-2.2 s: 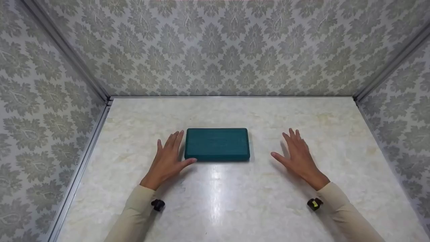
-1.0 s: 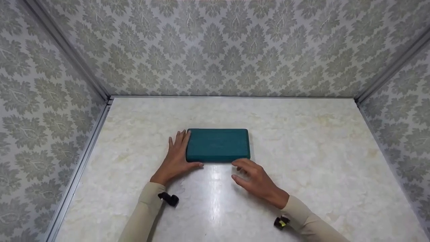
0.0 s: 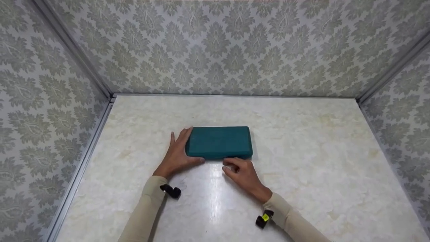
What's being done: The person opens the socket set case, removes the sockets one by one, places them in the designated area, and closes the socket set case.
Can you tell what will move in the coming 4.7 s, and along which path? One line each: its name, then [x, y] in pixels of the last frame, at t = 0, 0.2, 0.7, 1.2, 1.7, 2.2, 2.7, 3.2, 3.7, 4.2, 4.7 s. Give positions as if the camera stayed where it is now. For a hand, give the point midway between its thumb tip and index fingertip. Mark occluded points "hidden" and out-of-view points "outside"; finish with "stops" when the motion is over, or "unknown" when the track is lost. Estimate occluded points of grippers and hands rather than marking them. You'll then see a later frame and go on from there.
right hand: [219, 163] [217, 161] [217, 154] [220, 151] [220, 151] [218, 158] [217, 159] [217, 160] [220, 162] [236, 149] [246, 144]

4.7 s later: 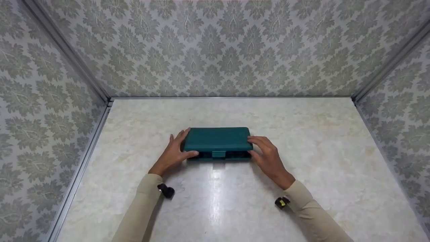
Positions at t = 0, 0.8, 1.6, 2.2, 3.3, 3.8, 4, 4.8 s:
left hand: [190, 138] [192, 149] stops
right hand: [244, 145] [246, 141] [247, 122] [245, 116] [243, 118] [243, 120] [243, 120] [240, 117]

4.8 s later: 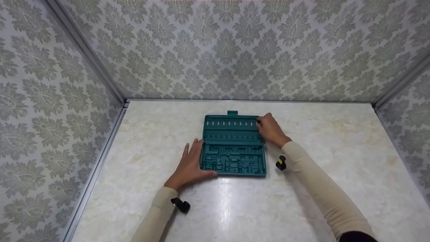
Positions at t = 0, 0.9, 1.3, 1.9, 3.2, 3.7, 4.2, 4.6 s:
small metal bit socket: [257, 124] [257, 123] [258, 122] [264, 120] [279, 136] stops
right hand: [253, 121] [254, 121] [253, 122] [260, 117] [275, 137] stops

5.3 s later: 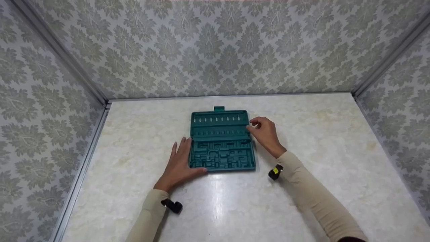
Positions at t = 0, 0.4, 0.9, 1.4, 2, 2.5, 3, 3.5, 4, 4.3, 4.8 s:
small metal bit socket: [239, 118] [239, 118] [239, 118] [239, 118] [239, 118] [240, 116] [251, 108] [267, 123] [272, 127] stops
right hand: [244, 124] [239, 118] [235, 116] [235, 116] [236, 116] [236, 116] [244, 109] [261, 123] [266, 128] stops

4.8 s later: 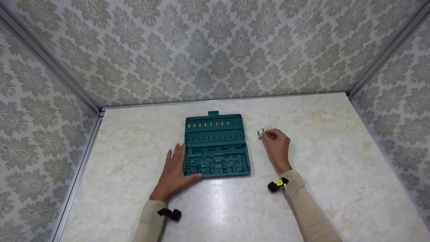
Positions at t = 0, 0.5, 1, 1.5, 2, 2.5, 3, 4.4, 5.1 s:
right hand: [259, 132] [259, 133] [259, 133] [258, 133] [258, 134] [260, 133] [256, 130] [224, 122] [222, 121]

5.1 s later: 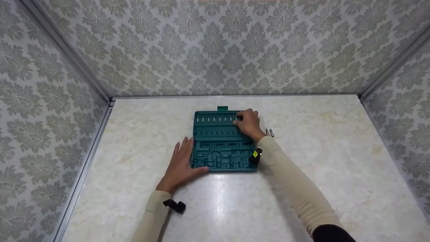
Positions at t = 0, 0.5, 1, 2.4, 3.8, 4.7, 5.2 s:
small metal bit socket: [236, 119] [238, 117] [241, 110] [279, 129] [276, 132] stops
right hand: [231, 116] [233, 115] [236, 110] [273, 129] [271, 130] [263, 123] [244, 122]

